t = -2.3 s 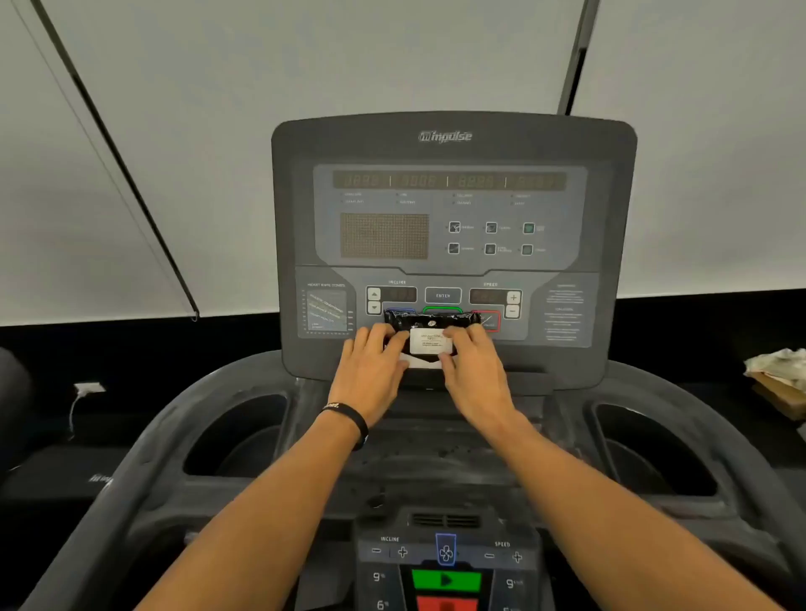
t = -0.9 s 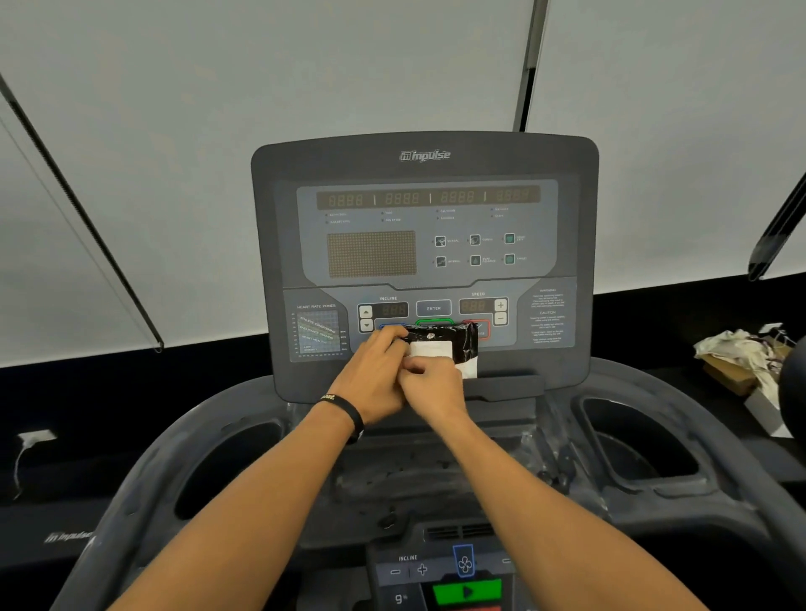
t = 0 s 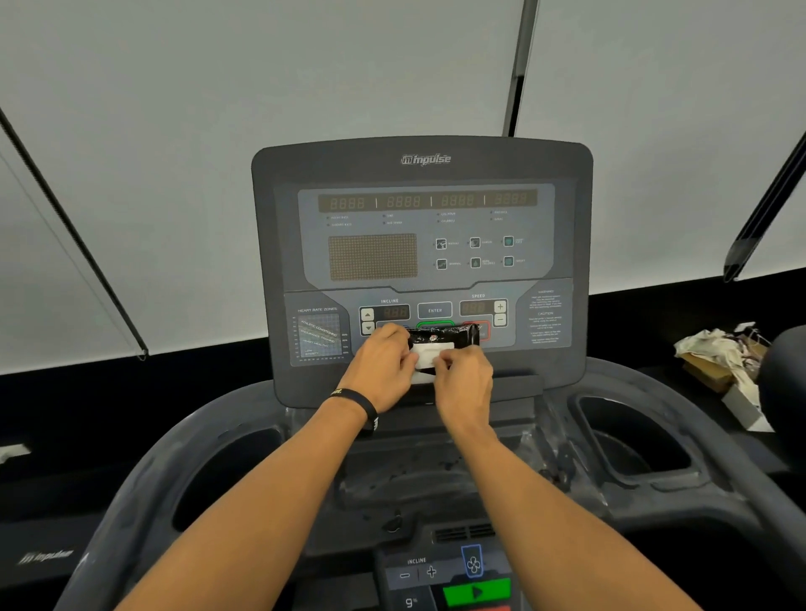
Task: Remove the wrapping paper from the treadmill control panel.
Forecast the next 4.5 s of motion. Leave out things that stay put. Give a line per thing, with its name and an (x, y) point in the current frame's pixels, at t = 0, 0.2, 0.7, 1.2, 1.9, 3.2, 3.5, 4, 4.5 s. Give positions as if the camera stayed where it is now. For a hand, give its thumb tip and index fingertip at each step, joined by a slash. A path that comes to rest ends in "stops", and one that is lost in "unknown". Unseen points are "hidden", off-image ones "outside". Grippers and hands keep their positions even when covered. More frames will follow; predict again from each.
white tissue wipe: hidden hidden hidden hidden (438, 352) (447, 351) (451, 348) (495, 366) (531, 364)
left hand: (413, 353)/(405, 361) (414, 354)/(405, 363) (417, 358)/(409, 353) (424, 368)/(422, 332) (424, 367)/(429, 331) (438, 359)/(438, 330) (440, 358)/(441, 341) (449, 368)/(444, 331) (435, 357)/(426, 354)
right hand: (442, 358)/(444, 357) (436, 356)/(440, 363) (437, 360)/(440, 353) (439, 357)/(444, 354) (447, 362)/(443, 365) (460, 354)/(461, 356) (442, 358)/(443, 357) (525, 355)/(529, 341) (551, 357)/(554, 335)

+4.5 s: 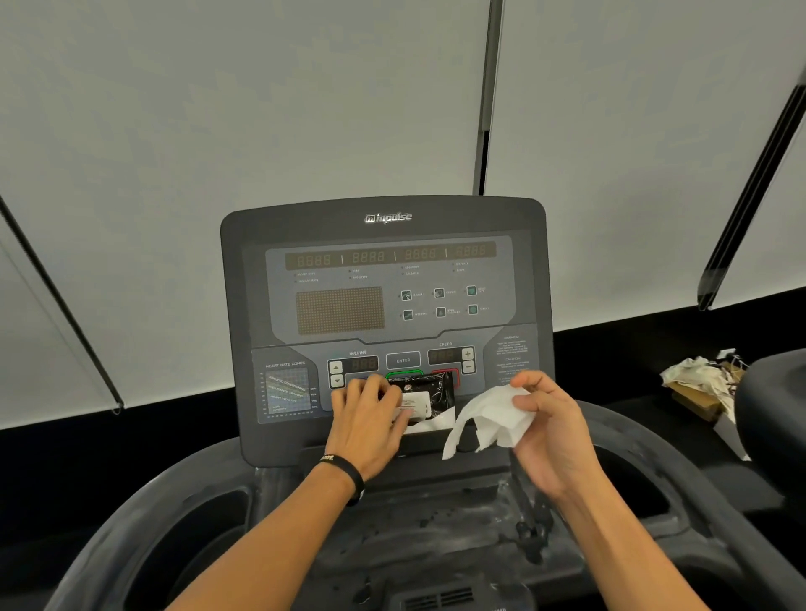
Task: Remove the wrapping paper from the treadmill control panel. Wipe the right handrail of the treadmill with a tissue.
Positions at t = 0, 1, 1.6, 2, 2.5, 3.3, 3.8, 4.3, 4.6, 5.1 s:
white tissue wipe: (491, 417) (550, 427) (764, 590) outside hidden hidden hidden outside outside hidden
left hand: (403, 409)/(395, 406) (532, 411)/(533, 409) (726, 532)/(733, 525) outside unknown
right hand: (510, 409)/(512, 388) (537, 393)/(546, 379) outside/(743, 518) outside unknown

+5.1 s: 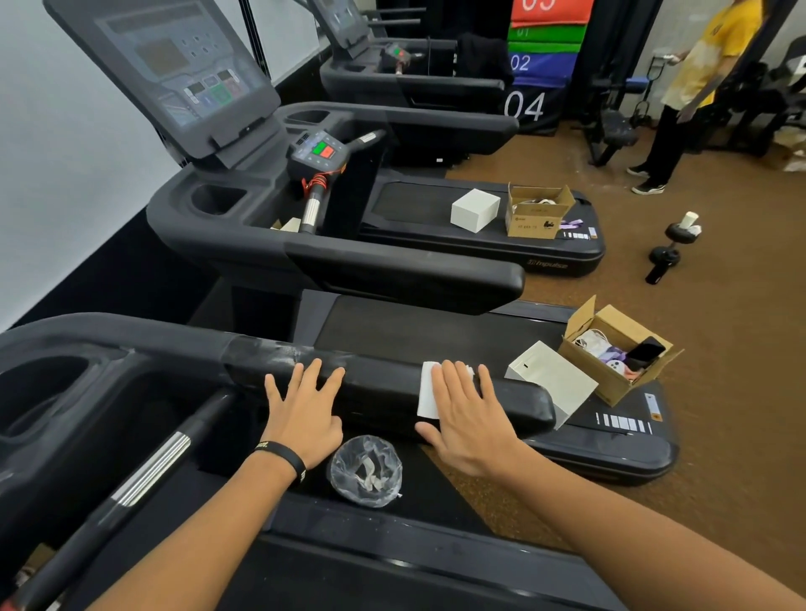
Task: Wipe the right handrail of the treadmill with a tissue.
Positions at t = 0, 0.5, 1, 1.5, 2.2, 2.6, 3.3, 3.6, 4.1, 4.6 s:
white tissue wipe: (435, 389) (499, 404) (489, 399) (425, 384) (507, 398) (524, 404) (408, 369) (495, 383) (532, 400) (524, 409)
left hand: (334, 410)/(340, 360) (366, 401)/(372, 362) (365, 395)/(373, 361) (362, 403)/(371, 362) (362, 399)/(374, 361) (363, 399)/(373, 360) (361, 403)/(372, 359) (361, 406)/(373, 361) (450, 414)/(465, 371) (449, 397)/(456, 364)
right hand: (424, 420)/(446, 369) (490, 430)/(498, 379) (487, 416)/(496, 377) (421, 407)/(437, 363) (508, 414)/(512, 374) (515, 426)/(523, 378) (383, 383)/(414, 367) (484, 385)/(507, 393) (504, 419)/(544, 387) (528, 383)/(529, 401)

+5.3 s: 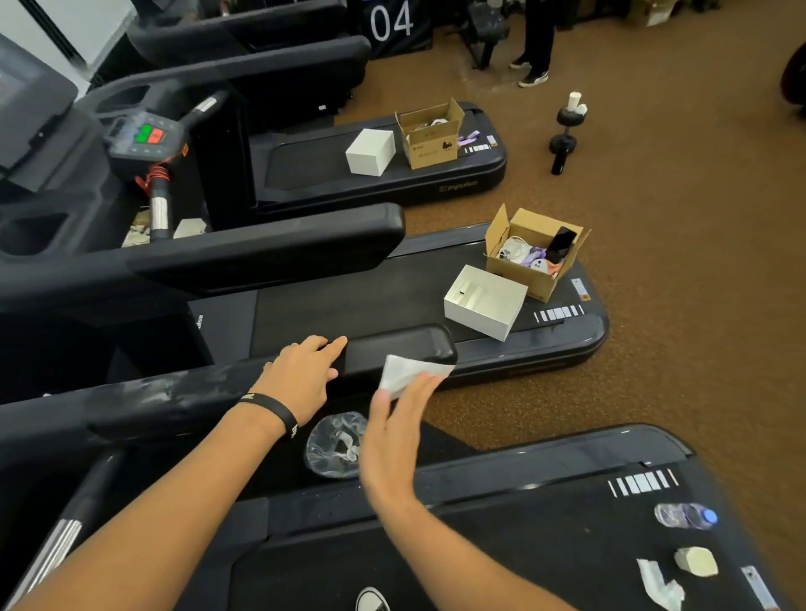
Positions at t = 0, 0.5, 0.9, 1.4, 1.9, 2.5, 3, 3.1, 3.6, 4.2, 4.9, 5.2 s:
white tissue wipe: (408, 374) (428, 365) (354, 382) (300, 394) (423, 364) (386, 352) (250, 378) (290, 368) (232, 381) (332, 358) (224, 367) (307, 349)
left hand: (330, 369)/(341, 332) (252, 384)/(271, 343) (250, 382)/(275, 343) (252, 382)/(275, 341) (251, 383)/(275, 344) (209, 400)/(208, 375) (198, 397)/(193, 366) (182, 398)/(176, 368) (126, 411)/(125, 387) stops
right hand: (385, 386)/(436, 366) (383, 358)/(423, 376) (329, 361)/(377, 392) (252, 381)/(318, 389) (375, 352)/(432, 369) (368, 373)/(396, 336) (231, 403)/(258, 359) (285, 389)/(307, 346) (200, 415)/(234, 365) (326, 358)/(346, 338) (185, 373)/(252, 362) (277, 352)/(331, 354)

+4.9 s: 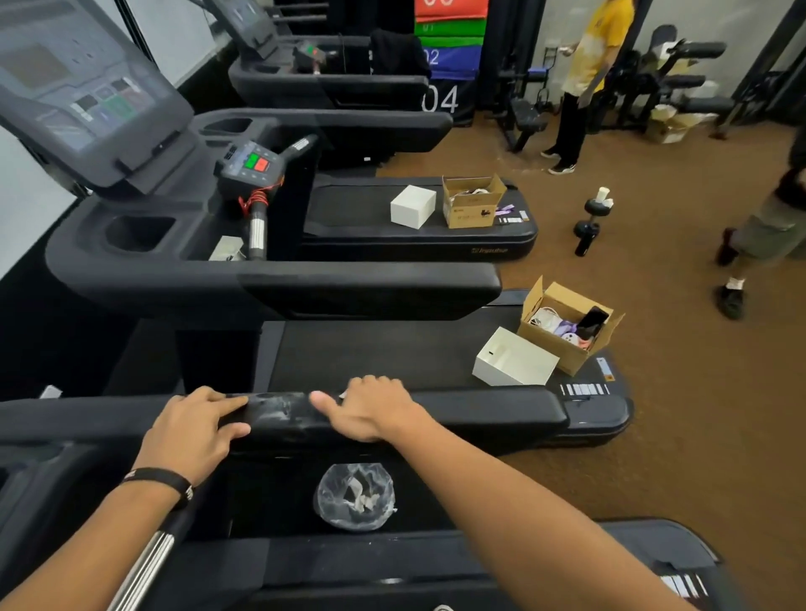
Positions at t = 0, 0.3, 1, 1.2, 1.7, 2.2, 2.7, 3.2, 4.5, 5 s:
white tissue wipe: (343, 396) (424, 391) (329, 402) (361, 401) (391, 416) (295, 411) (362, 415) (299, 412) (234, 415) (337, 400)
left hand: (244, 424)/(242, 399) (242, 426)/(240, 400) (248, 422)/(244, 394) (246, 420)/(243, 392) (202, 417)/(191, 392) (199, 421)/(192, 396) (198, 422)/(192, 396) (198, 432)/(183, 392) (185, 430)/(138, 403) (187, 433)/(141, 408)
right hand: (316, 397)/(360, 394) (405, 390)/(438, 399) (298, 445)/(333, 388) (352, 470)/(358, 397) (386, 465)/(391, 403) (258, 472)/(286, 394) (364, 474)/(359, 410) (281, 466)/(285, 395) (210, 449)/(244, 393) (298, 420)/(344, 409)

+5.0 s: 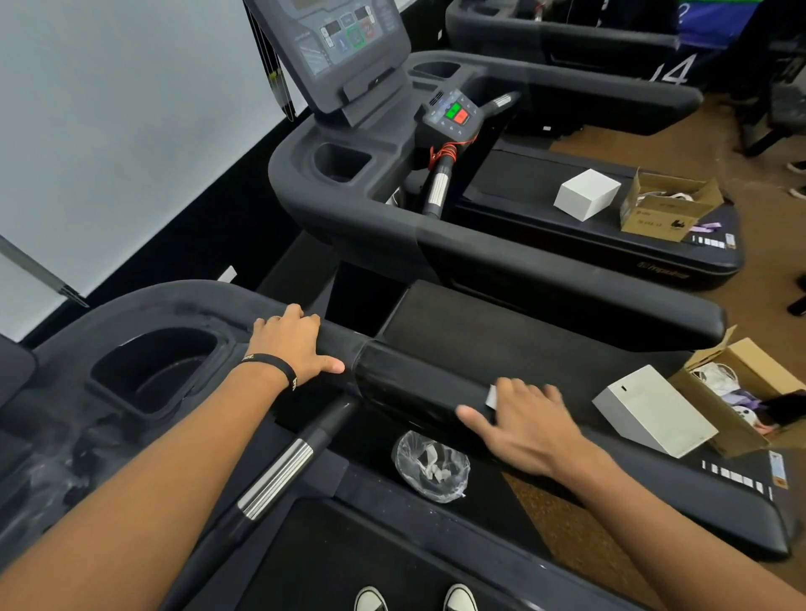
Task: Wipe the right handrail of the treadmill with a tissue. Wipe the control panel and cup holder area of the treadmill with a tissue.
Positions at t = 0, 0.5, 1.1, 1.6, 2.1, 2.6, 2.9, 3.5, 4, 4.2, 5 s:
white tissue wipe: (492, 397) (417, 380) (412, 414) (480, 453) (423, 428) (386, 404) (386, 397) (352, 359) (298, 341) (266, 331) (244, 321)
left hand: (344, 364)/(313, 325) (343, 363)/(315, 318) (344, 362)/(314, 317) (345, 362)/(314, 322) (346, 362)/(315, 321) (342, 359)/(314, 321) (309, 355)/(312, 320) (291, 358)/(300, 314) (312, 453)/(309, 413) (311, 454)/(313, 420) (248, 395)/(217, 359)
right hand: (452, 402)/(492, 406) (407, 439)/(418, 366) (451, 479)/(419, 425) (533, 527)/(473, 479) (475, 488)/(432, 441) (413, 449)/(378, 402) (402, 460)/(389, 400) (348, 396)/(350, 337) (277, 385)/(286, 326) (256, 375)/(263, 320) (254, 359)/(237, 318)

